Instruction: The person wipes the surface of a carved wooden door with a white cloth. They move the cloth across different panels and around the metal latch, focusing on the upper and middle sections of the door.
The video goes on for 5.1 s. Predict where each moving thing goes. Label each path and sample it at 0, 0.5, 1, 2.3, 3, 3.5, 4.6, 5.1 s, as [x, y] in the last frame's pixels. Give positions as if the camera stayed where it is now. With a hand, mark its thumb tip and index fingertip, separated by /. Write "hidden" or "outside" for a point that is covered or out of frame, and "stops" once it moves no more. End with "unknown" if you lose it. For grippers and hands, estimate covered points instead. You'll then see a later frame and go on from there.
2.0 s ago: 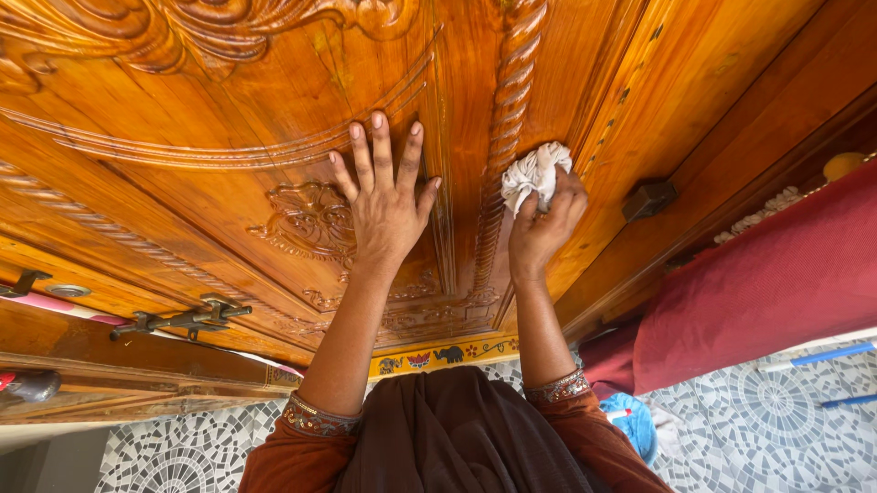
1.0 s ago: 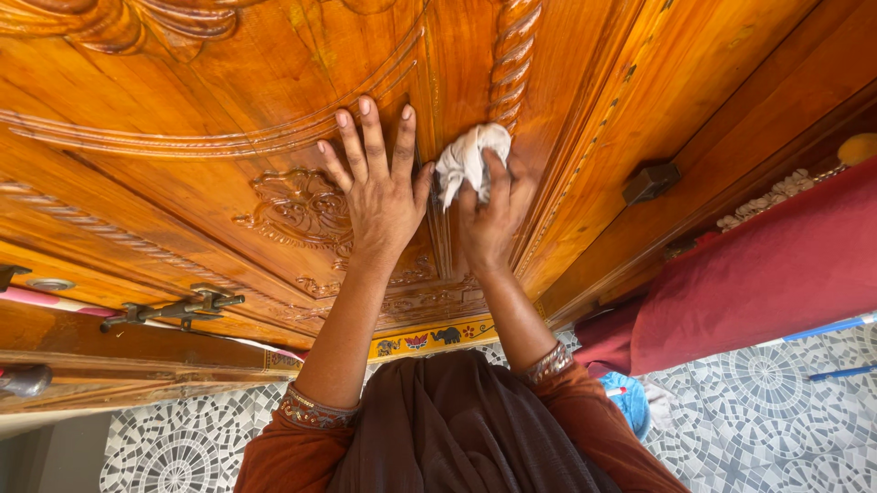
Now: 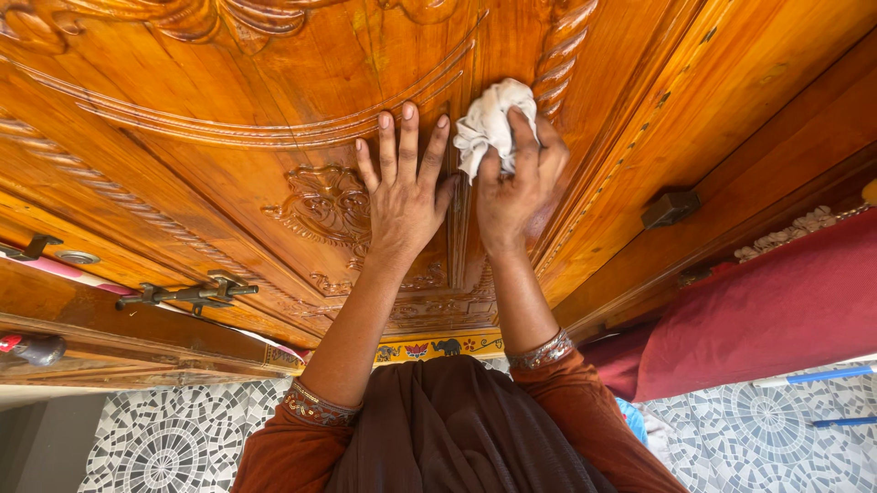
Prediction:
white cloth: [495, 125] [479, 135] [441, 127] [252, 84] [159, 84] [148, 64] [318, 83] [412, 64]
left hand: [454, 178]/[442, 121] [416, 165]/[392, 114] [379, 175]/[364, 124] [254, 179]/[225, 125] [238, 196]/[202, 144] [240, 200]/[209, 149] [303, 192]/[272, 136] [354, 189]/[346, 138]
right hand: [494, 146]/[510, 120] [483, 154]/[500, 122] [443, 140]/[466, 111] [283, 113]/[262, 76] [198, 107]/[157, 65] [189, 90]/[149, 48] [344, 112]/[328, 69] [423, 96]/[423, 51]

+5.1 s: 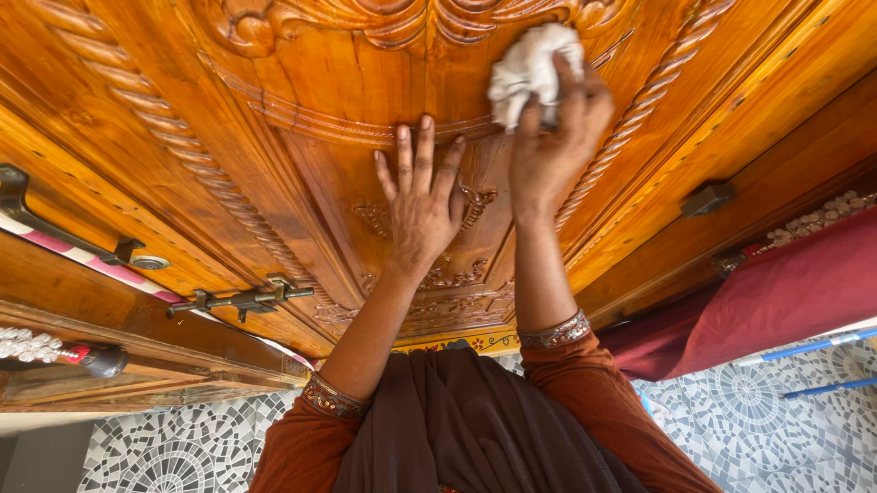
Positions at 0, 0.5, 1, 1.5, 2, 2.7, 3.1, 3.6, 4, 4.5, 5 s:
white cloth: [536, 74] [580, 81] [549, 125] [471, 163] [438, 160] [325, 163] [325, 161] [331, 151] [342, 158] [428, 156] [488, 154]
left hand: [453, 185]/[459, 139] [462, 187]/[470, 141] [454, 193]/[458, 147] [399, 220]/[396, 173] [378, 242]/[369, 193] [325, 225]/[307, 178] [331, 232]/[308, 177] [330, 218]/[293, 167] [339, 218]/[304, 167] [388, 218]/[363, 166] [438, 200]/[438, 164]
right hand: [536, 102]/[554, 64] [577, 105]/[600, 77] [547, 144]/[572, 119] [483, 175]/[494, 153] [447, 178]/[453, 155] [328, 185]/[326, 161] [331, 179]/[325, 159] [349, 167]/[339, 150] [355, 177]/[347, 156] [439, 174]/[440, 153] [496, 169]/[502, 149]

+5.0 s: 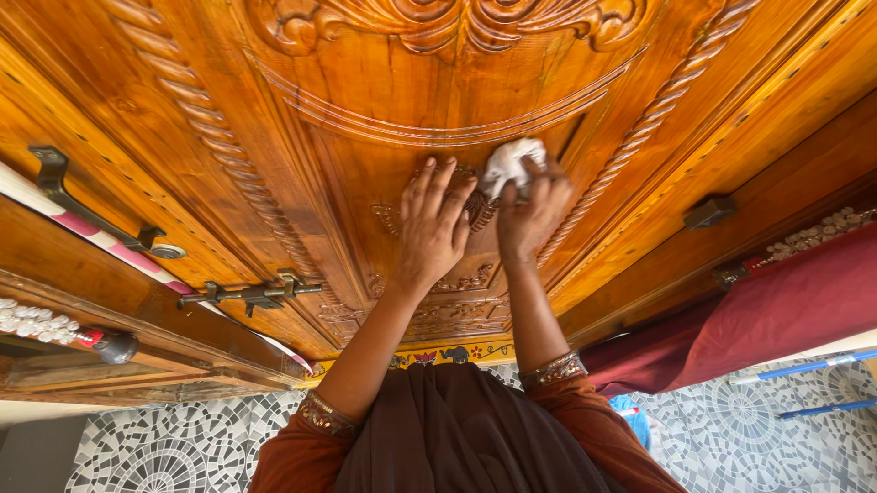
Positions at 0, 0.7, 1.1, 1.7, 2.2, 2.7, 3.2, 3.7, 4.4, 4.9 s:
white cloth: [514, 167] [514, 171] [498, 183] [482, 154] [511, 130] [548, 145] [502, 175] [497, 192] [514, 166] [517, 200]
left hand: [465, 212]/[468, 176] [471, 211]/[488, 173] [470, 219]/[479, 184] [466, 216]/[464, 186] [465, 201]/[467, 178] [473, 184]/[472, 166] [460, 190]/[457, 175] [463, 200]/[452, 174] [428, 246]/[452, 207] [463, 334]/[455, 299]
right hand: [520, 182]/[528, 163] [521, 185]/[533, 166] [506, 193]/[513, 177] [489, 169]/[501, 145] [520, 136]/[525, 113] [549, 164]/[551, 144] [515, 180]/[506, 167] [505, 197]/[495, 187] [520, 170]/[518, 160] [522, 206]/[519, 196]

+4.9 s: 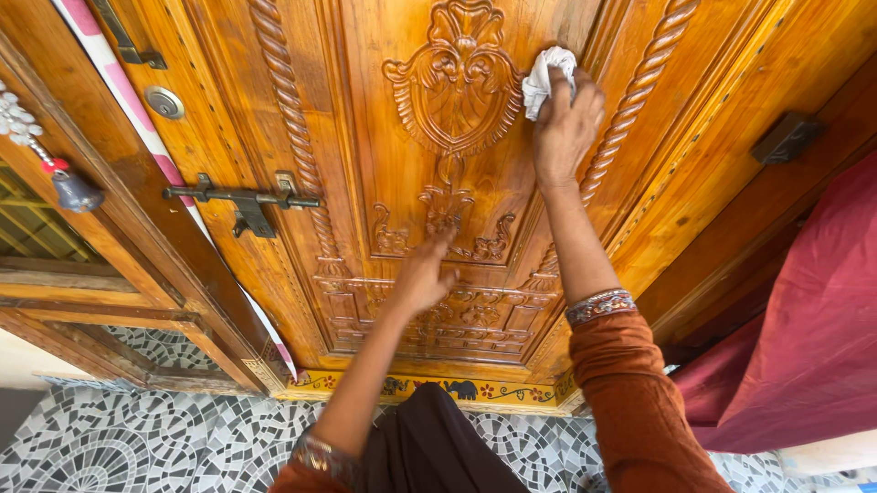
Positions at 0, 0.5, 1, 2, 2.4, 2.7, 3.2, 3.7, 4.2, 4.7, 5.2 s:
white cloth: [550, 81] [525, 132] [539, 109] [503, 156] [499, 184] [511, 188] [516, 201] [433, 163] [438, 186] [420, 211] [419, 222]
left hand: [457, 272]/[455, 223] [521, 268]/[500, 233] [568, 157]/[566, 119] [501, 187]/[525, 159] [479, 206]/[519, 183] [482, 211]/[523, 193] [485, 215]/[525, 203] [433, 197]/[433, 169] [431, 218]/[429, 193] [423, 234]/[411, 211] [436, 236]/[414, 219]
right hand: [554, 96]/[553, 68] [527, 155]/[528, 127] [593, 143]/[626, 102] [608, 140]/[647, 110] [607, 145]/[643, 113] [607, 145]/[643, 113] [604, 144]/[638, 120] [602, 146]/[638, 120] [606, 149]/[642, 124] [603, 154]/[638, 125] [601, 156]/[640, 127]

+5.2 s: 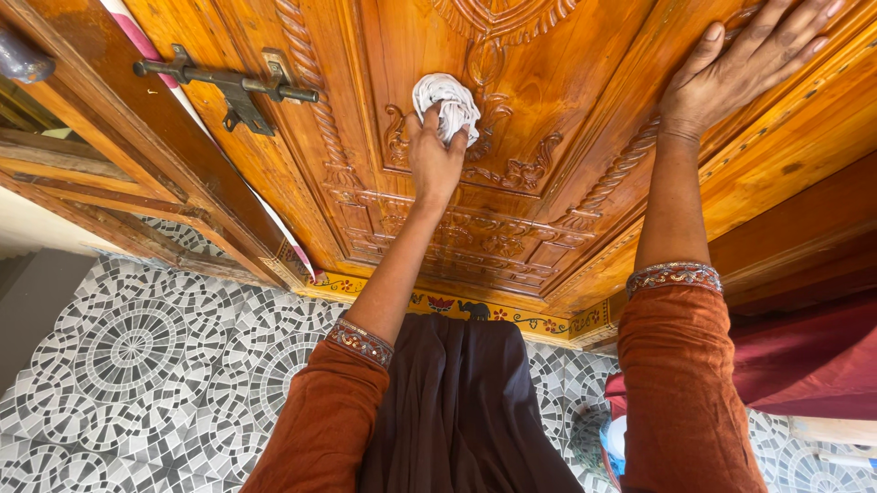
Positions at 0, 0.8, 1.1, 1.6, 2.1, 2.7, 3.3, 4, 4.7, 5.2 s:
white cloth: [447, 108] [553, 130] [517, 136] [496, 137] [467, 91] [397, 84] [440, 110] [539, 111] [539, 111] [456, 80]
left hand: [465, 130]/[441, 104] [544, 163]/[549, 132] [515, 166]/[513, 139] [494, 147]/[483, 126] [462, 127]/[452, 100] [415, 177]/[404, 153] [438, 188]/[418, 154] [537, 213]/[514, 166] [528, 224]/[506, 175] [486, 96]/[461, 51]
right hand: [718, 37]/outside [730, 31]/outside [725, 35]/outside [679, 67]/[731, 35] [459, 114]/[472, 83] [403, 106]/[375, 71] [454, 123]/[440, 107] [535, 140]/[543, 112] [524, 132]/[543, 103] [446, 132]/[471, 77]

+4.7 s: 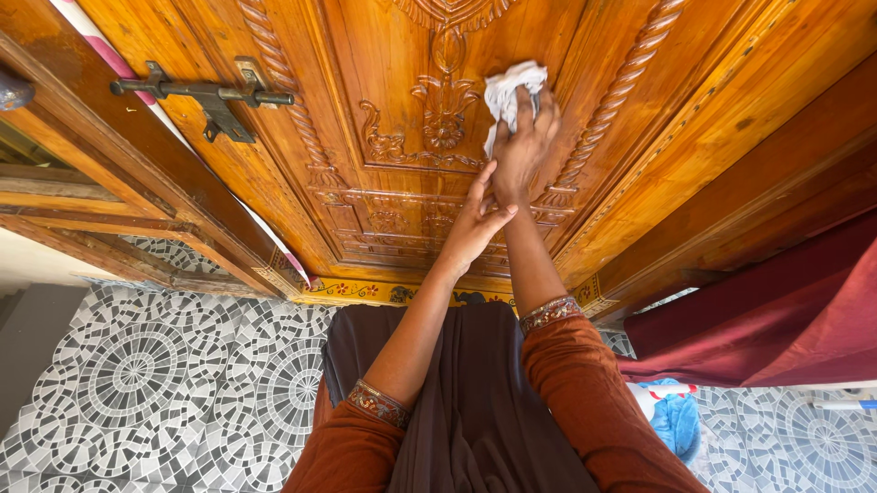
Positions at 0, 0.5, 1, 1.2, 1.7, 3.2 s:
white cloth: [514, 100] [432, 77] [389, 96] [401, 95] [379, 77] [383, 59]
left hand: [515, 206]/[489, 163] [461, 89]/[433, 49] [404, 109]/[397, 75] [406, 108]/[412, 76] [390, 86]/[369, 55] [392, 71]/[381, 40]
right hand: [502, 121]/[517, 91] [427, 128]/[446, 73] outside outside outside outside

